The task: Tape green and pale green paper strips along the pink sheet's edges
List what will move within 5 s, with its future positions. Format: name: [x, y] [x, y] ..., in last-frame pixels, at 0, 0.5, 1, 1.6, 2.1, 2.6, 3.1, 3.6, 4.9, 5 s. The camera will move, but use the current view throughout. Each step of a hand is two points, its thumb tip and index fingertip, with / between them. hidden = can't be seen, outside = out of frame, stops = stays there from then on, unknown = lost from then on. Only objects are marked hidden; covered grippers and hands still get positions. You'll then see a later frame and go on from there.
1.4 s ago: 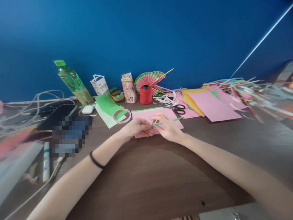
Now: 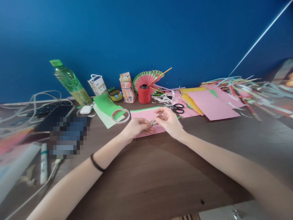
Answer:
green paper strip: [158, 123] [158, 123] [158, 123] [158, 124] [161, 122] [162, 123] [165, 125] stops
left hand: [153, 126]/[153, 126] [153, 126]/[153, 126] [153, 125]/[152, 126] [153, 124]/[151, 126] [148, 125]/[148, 127] [148, 123]/[146, 126] [144, 124]/[142, 126] stops
right hand: [155, 118]/[156, 114] [155, 118]/[157, 113] [155, 119]/[158, 113] [154, 119]/[157, 114] [152, 120]/[153, 122] [152, 122]/[152, 123] [152, 126]/[150, 126] [155, 126]/[146, 126] [150, 128]/[147, 128] [150, 128]/[148, 129]

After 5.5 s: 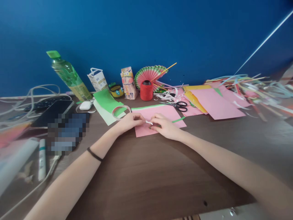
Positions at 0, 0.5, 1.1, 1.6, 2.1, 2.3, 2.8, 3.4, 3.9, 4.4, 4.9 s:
green paper strip: [168, 123] [164, 122] [161, 118] [164, 119] [161, 119] [162, 119] [164, 120] [159, 118] stops
left hand: [146, 122]/[144, 124] [147, 124]/[146, 126] [148, 119]/[148, 119] [148, 118]/[150, 117] [149, 119]/[149, 117] [149, 118]/[149, 117] [148, 118]/[148, 117] [152, 121]/[153, 118] stops
right hand: [151, 127]/[150, 128] [156, 123]/[153, 122] [159, 119]/[157, 119] [159, 118]/[155, 119] [161, 117]/[151, 112] [162, 118]/[151, 109] [160, 117]/[151, 109] [155, 119]/[155, 118] [155, 118]/[155, 117] stops

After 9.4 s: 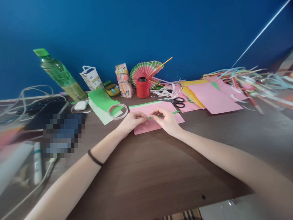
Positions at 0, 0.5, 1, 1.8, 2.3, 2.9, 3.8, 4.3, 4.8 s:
green paper strip: [157, 116] [156, 117] [157, 117] [157, 115] [154, 116] [152, 114] [150, 119] [149, 113] [149, 110]
left hand: [149, 120]/[147, 120] [147, 122]/[147, 120] [149, 120]/[148, 120] [146, 117]/[149, 116] [145, 117]/[146, 116] [140, 118]/[140, 116] [142, 120]/[142, 122] [138, 116]/[137, 119] [135, 114]/[127, 120]
right hand: [151, 116]/[151, 116] [151, 116]/[151, 116] [152, 115]/[151, 116] [152, 115]/[149, 115] [153, 115]/[149, 117] [158, 116]/[151, 115] [152, 117]/[154, 121] [154, 112]/[159, 118] [159, 106]/[162, 113]

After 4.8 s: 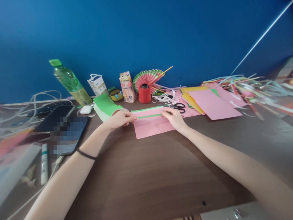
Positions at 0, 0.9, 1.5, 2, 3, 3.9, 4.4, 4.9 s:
roll of white double-sided tape: [121, 115] [121, 116] [125, 104] [133, 106] [146, 117] [140, 115] [138, 115] [125, 109]
left hand: [138, 119]/[130, 125] [127, 122]/[125, 120] [129, 105]/[130, 103] [136, 115]/[138, 104] [144, 123]/[148, 122] [141, 117]/[143, 122] [140, 115]/[141, 122] [130, 110]/[131, 115]
right hand: [161, 112]/[164, 118] [162, 111]/[163, 114] [163, 109]/[164, 117] [163, 113]/[164, 118] [156, 114]/[157, 114] [157, 116]/[160, 118] [155, 119]/[160, 121] [156, 117]/[154, 113]

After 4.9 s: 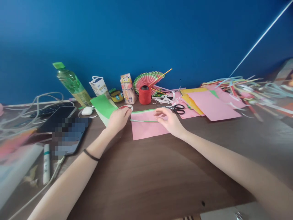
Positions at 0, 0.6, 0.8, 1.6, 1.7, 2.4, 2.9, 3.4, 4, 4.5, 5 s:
green paper strip: [150, 121] [150, 121] [151, 121] [152, 120] [150, 131] [145, 131] [149, 122] [150, 131] stops
roll of white double-sided tape: [125, 110] [123, 116] stops
left hand: [130, 111]/[131, 116] [140, 120]/[141, 121] [142, 124]/[144, 124] [147, 122]/[147, 124] [149, 124]/[149, 126] [150, 126]/[148, 126] [152, 124]/[153, 113] [152, 126]/[156, 122] stops
right hand: [156, 118]/[154, 114] [158, 123]/[153, 116] [157, 123]/[154, 115] [159, 119]/[156, 113] [158, 118]/[157, 114] [158, 115]/[163, 111] [155, 121]/[158, 115] [152, 125]/[154, 119] stops

